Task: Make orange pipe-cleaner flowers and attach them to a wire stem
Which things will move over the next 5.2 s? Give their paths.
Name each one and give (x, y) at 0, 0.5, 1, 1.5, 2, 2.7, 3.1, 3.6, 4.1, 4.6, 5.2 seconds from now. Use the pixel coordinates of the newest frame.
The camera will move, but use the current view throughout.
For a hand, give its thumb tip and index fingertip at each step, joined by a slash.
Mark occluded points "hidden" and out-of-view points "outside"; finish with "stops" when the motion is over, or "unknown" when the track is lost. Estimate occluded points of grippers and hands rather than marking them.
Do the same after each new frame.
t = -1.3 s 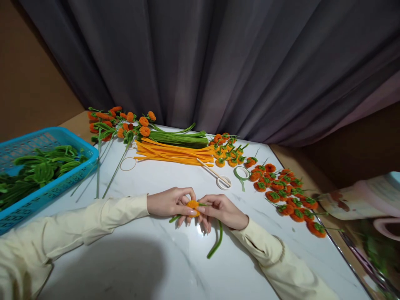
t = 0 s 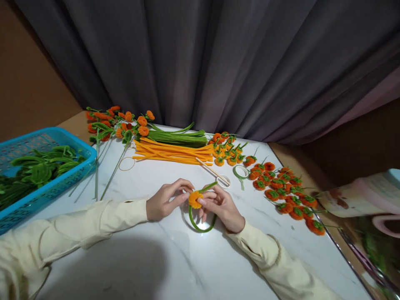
orange pipe-cleaner flower with green stem: (196, 200) (195, 198) (194, 199) (193, 201) (192, 197) (198, 192) (198, 198) (192, 210) (202, 232) (200, 230) (197, 233)
left hand: (188, 194)/(194, 190) (194, 194)/(196, 194) (197, 193)/(194, 195) (198, 199)/(196, 198) (196, 193)/(194, 194) (196, 194)/(198, 189) (193, 196)/(198, 193) (199, 211)/(198, 207) (195, 231)/(197, 239) (200, 219)/(190, 222) (198, 222)/(190, 226)
right hand: (200, 200)/(204, 196) (203, 197)/(202, 195) (199, 196)/(200, 196) (202, 196)/(202, 197) (200, 198)/(199, 196) (206, 191)/(207, 191) (207, 193)/(211, 190) (200, 210)/(201, 206) (214, 238)/(214, 224) (201, 232)/(199, 221) (201, 237)/(198, 224)

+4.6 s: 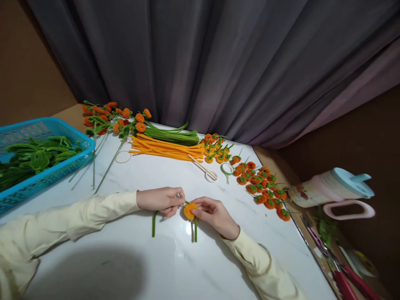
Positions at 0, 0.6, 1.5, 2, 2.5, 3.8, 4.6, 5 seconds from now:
orange pipe-cleaner flower with green stem: (191, 211) (188, 213) (188, 211) (190, 214) (191, 206) (189, 202) (191, 214) (193, 210)
left hand: (191, 201)/(182, 205) (190, 204)/(183, 208) (193, 203)/(188, 207) (188, 207)/(191, 200) (196, 209)/(192, 212) (192, 198)/(191, 198) (186, 221)/(203, 206) (192, 218)/(194, 206)
right hand: (192, 211)/(190, 205) (192, 214)/(189, 206) (198, 214)/(196, 205) (204, 215)/(205, 206) (201, 212)/(201, 205) (198, 209)/(199, 204) (200, 217)/(187, 221) (199, 212)/(194, 218)

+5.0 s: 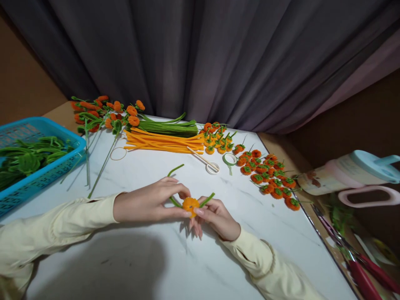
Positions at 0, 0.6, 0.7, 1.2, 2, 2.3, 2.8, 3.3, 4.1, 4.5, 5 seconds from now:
orange pipe-cleaner flower with green stem: (191, 207) (184, 216) (186, 216) (188, 211) (191, 197) (186, 188) (183, 190) stops
left hand: (189, 216)/(192, 202) (190, 218)/(189, 209) (190, 218)/(191, 211) (190, 210)/(190, 202) (187, 191)/(189, 191) (191, 183)/(193, 189) (188, 183)/(194, 190) (191, 190)/(195, 193) (183, 191)/(194, 183) (189, 193)/(194, 187) (184, 185)/(189, 185)
right hand: (196, 208)/(193, 215) (199, 203)/(199, 205) (200, 205)/(200, 206) (200, 206)/(197, 209) (206, 201)/(197, 201) (193, 202)/(189, 200) (193, 193)/(187, 196) (193, 191)/(189, 194) (187, 197)/(186, 204) (202, 190)/(199, 190) (200, 194)/(191, 186)

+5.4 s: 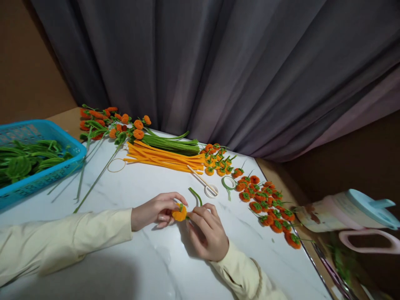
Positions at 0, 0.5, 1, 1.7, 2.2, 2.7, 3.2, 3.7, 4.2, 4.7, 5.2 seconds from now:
orange pipe-cleaner flower with green stem: (180, 213) (180, 215) (180, 214) (181, 214) (186, 208) (185, 207) (182, 212) (181, 214) (181, 219) (182, 215) (185, 215)
left hand: (180, 207)/(186, 205) (181, 209)/(186, 208) (183, 208)/(186, 210) (185, 206)/(187, 208) (190, 206)/(188, 211) (188, 207)/(192, 208) (186, 219)/(192, 213) (186, 225)/(193, 216) (185, 227)/(192, 225) unknown
right hand: (193, 223)/(186, 217) (189, 221)/(183, 217) (188, 222)/(183, 218) (189, 221)/(184, 219) (194, 219)/(189, 214) (200, 221)/(186, 211) (193, 222)/(183, 219) (192, 218)/(184, 224) (188, 220)/(187, 225) (188, 219)/(186, 219) (188, 222)/(194, 217)

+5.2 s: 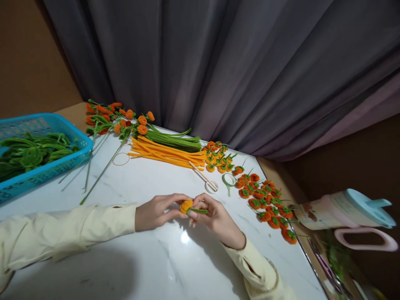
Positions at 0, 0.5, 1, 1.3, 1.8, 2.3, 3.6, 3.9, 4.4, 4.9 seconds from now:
orange pipe-cleaner flower with green stem: (186, 207) (185, 209) (185, 209) (184, 207) (184, 213) (183, 216) (184, 212) (185, 211) (182, 212) (185, 205)
left hand: (182, 212)/(191, 200) (182, 213)/(196, 202) (184, 213)/(195, 206) (188, 211)/(187, 213) (181, 218)/(193, 211) (181, 217)/(194, 212) (189, 207)/(190, 213) (190, 205)/(187, 217) (191, 203)/(182, 220) (189, 203)/(191, 208)
right hand: (190, 212)/(195, 208) (186, 211)/(185, 216) (192, 215)/(184, 222) (192, 218)/(185, 222) (187, 214)/(189, 222) (185, 212)/(187, 219) (194, 221)/(188, 224) (196, 223)/(188, 221) (194, 222)/(185, 219) (194, 212)/(188, 210)

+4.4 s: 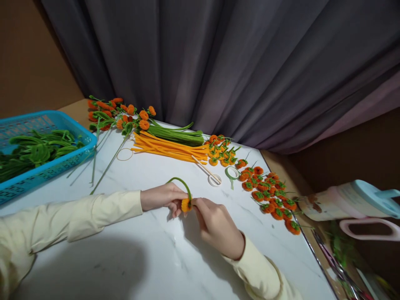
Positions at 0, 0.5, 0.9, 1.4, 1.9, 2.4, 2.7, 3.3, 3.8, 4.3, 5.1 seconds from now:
orange pipe-cleaner flower with green stem: (186, 204) (189, 198) (187, 196) (190, 200) (188, 189) (190, 193) (191, 195) (189, 214) (180, 228) (178, 230) (176, 220)
left hand: (195, 195)/(187, 211) (193, 195)/(195, 200) (192, 187)/(188, 199) (195, 192)/(185, 205) (191, 186)/(189, 190) (189, 194)/(190, 192) (188, 195)/(194, 194) (186, 210)/(193, 210) (177, 233)/(178, 234) (173, 231)/(176, 236) (174, 224)/(180, 212)
right hand: (198, 213)/(189, 211) (198, 204)/(192, 202) (189, 200)/(193, 196) (185, 208)/(193, 192) (195, 198)/(192, 191) (191, 202)/(191, 190) (192, 202)/(192, 195) (188, 220)/(188, 207) (170, 237)/(173, 221) (175, 232)/(173, 226) (173, 230)/(175, 221)

